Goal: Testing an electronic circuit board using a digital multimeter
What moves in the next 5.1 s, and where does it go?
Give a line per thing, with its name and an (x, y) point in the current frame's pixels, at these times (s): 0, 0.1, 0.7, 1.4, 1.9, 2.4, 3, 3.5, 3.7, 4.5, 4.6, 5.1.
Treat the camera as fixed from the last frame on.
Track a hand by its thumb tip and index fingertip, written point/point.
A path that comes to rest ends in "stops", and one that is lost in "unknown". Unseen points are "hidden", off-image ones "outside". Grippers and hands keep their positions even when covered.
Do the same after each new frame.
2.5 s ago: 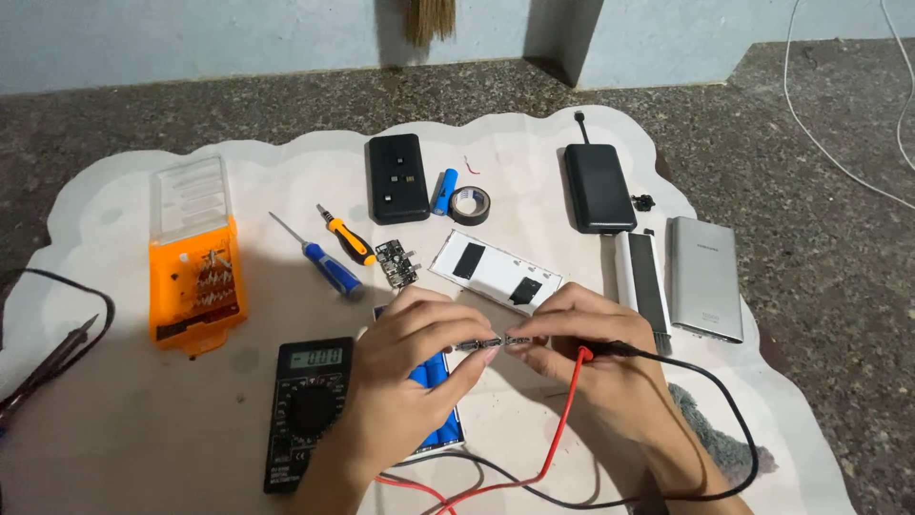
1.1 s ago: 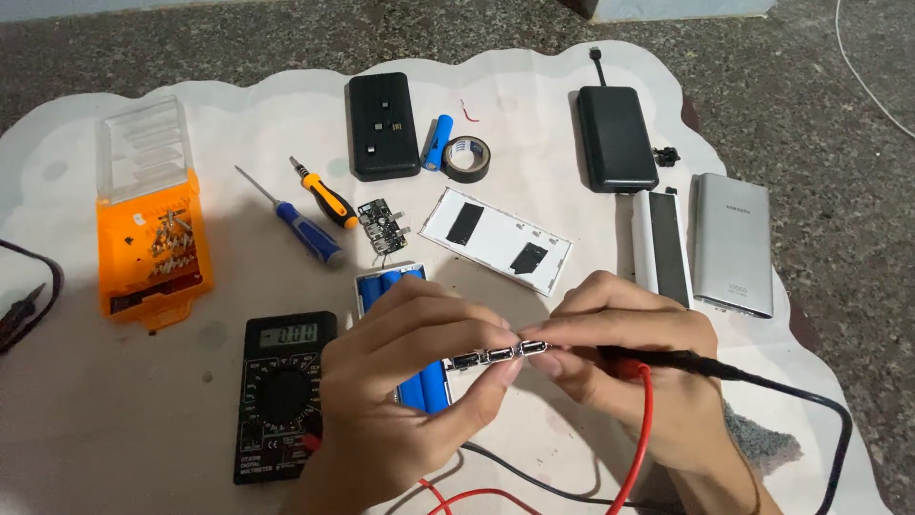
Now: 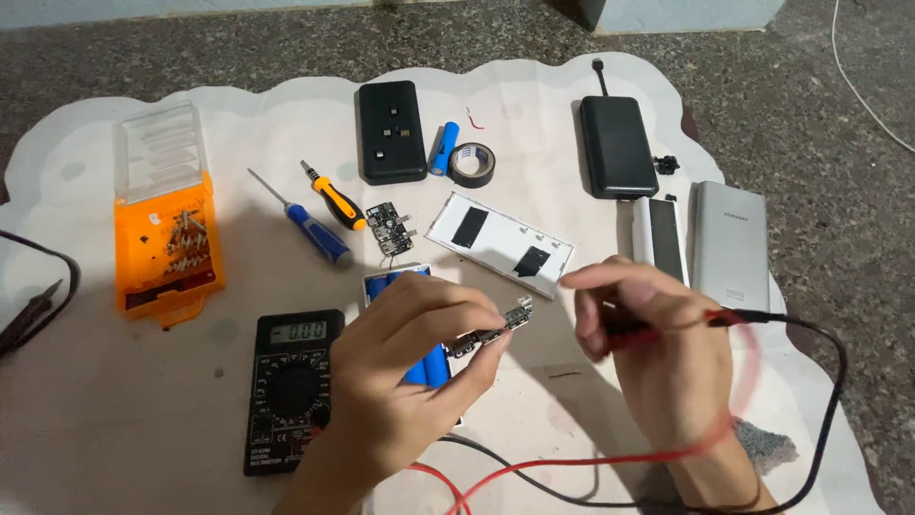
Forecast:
narrow circuit board with USB ports: (490, 329) (487, 328) (473, 315) (482, 312) (486, 305) (497, 306) (499, 320) (503, 323) (503, 324) (502, 335) (502, 334) (480, 315)
red and black multimeter probes: (650, 325) (649, 316) (612, 301) (604, 312) (601, 309) (605, 316) (604, 322) (606, 321) (605, 321) (605, 320) (606, 324) (604, 328)
left hand: (505, 324)/(494, 326) (502, 323)/(493, 323) (486, 316)/(473, 305) (495, 318)/(479, 313) (500, 315)/(482, 307) (505, 317)/(491, 286) (491, 308)/(493, 271) (496, 308)/(495, 279) (499, 314)/(495, 286) (499, 312)/(497, 289) (499, 316)/(492, 290) (463, 284)/(475, 270)
right hand: (658, 272)/(568, 293) (656, 279)/(581, 290) (618, 254)/(565, 289) (565, 284)/(546, 298) (576, 273)/(547, 306) (573, 283)/(550, 301) (574, 290)/(551, 303) (578, 285)/(549, 313) (571, 287)/(551, 309) (583, 278)/(561, 322) (579, 282)/(560, 322) (572, 291)/(547, 322)

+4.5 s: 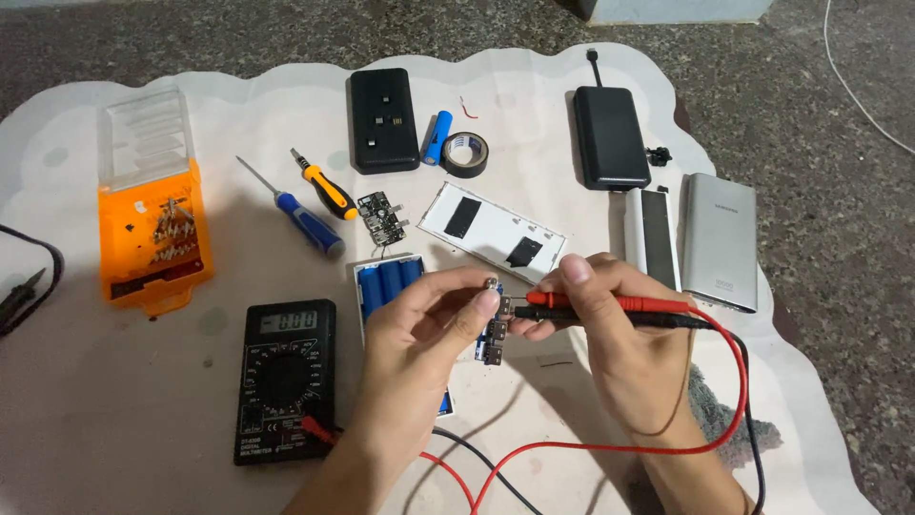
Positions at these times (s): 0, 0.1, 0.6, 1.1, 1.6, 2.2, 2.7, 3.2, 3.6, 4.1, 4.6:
narrow circuit board with USB ports: (493, 323) (493, 322) (471, 303) (483, 316) (483, 312) (482, 315) (481, 311) (490, 304) (483, 304) (455, 281) (462, 283)
red and black multimeter probes: (595, 308) (596, 311) (593, 316) (588, 317) (585, 318) (581, 320) (572, 314) (579, 306) (574, 309) stops
left hand: (490, 300)/(488, 278) (490, 304)/(484, 279) (454, 273)/(466, 258) (472, 281)/(487, 272) (469, 282)/(476, 265) (475, 290)/(476, 271) (480, 284)/(488, 259) (489, 300)/(496, 273) (485, 295)/(485, 290) (442, 265)/(468, 270) (454, 271)/(475, 262)
right hand: (574, 266)/(551, 310) (569, 270)/(550, 310) (562, 279)/(537, 310) (564, 278)/(543, 317) (549, 280)/(525, 317) (540, 283)/(518, 315) (525, 300)/(512, 323) (533, 278)/(527, 322) (526, 283)/(525, 338) (530, 288)/(507, 304) (525, 291)/(504, 310)

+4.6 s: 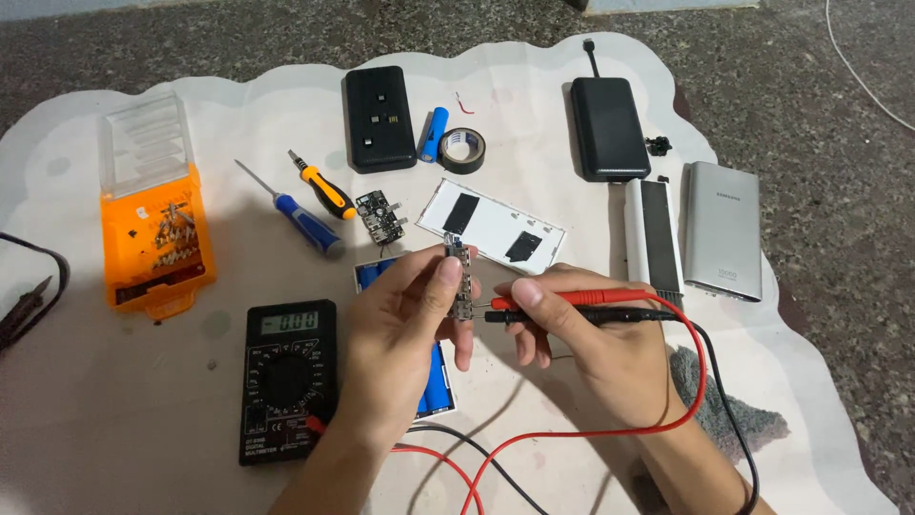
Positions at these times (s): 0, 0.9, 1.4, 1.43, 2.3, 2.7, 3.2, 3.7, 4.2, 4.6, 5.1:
narrow circuit board with USB ports: (460, 280) (477, 274) (490, 279) (491, 279) (496, 282) (493, 280) (496, 283) (498, 288) (497, 286) (477, 266) (480, 257)
red and black multimeter probes: (566, 306) (566, 306) (602, 288) (601, 288) (597, 296) (583, 307) (618, 285) (607, 285) (592, 287) (600, 274) (581, 290)
left hand: (451, 269)/(473, 259) (477, 288)/(472, 283) (473, 291)/(495, 305) (473, 291)/(496, 305) (476, 292)/(504, 305) (488, 293)/(493, 283) (480, 288)/(499, 308) (481, 292)/(508, 298) (495, 294)/(501, 285) (463, 273)/(486, 265) (468, 271)/(484, 251)
right hand: (523, 287)/(502, 306) (514, 283)/(514, 333) (577, 259)/(551, 273) (577, 258)/(550, 272) (558, 267)/(537, 285) (536, 275)/(524, 293) (589, 245)/(562, 263) (578, 252)/(555, 268) (546, 254)/(534, 294) (573, 234)/(544, 262) (545, 260)/(523, 275)

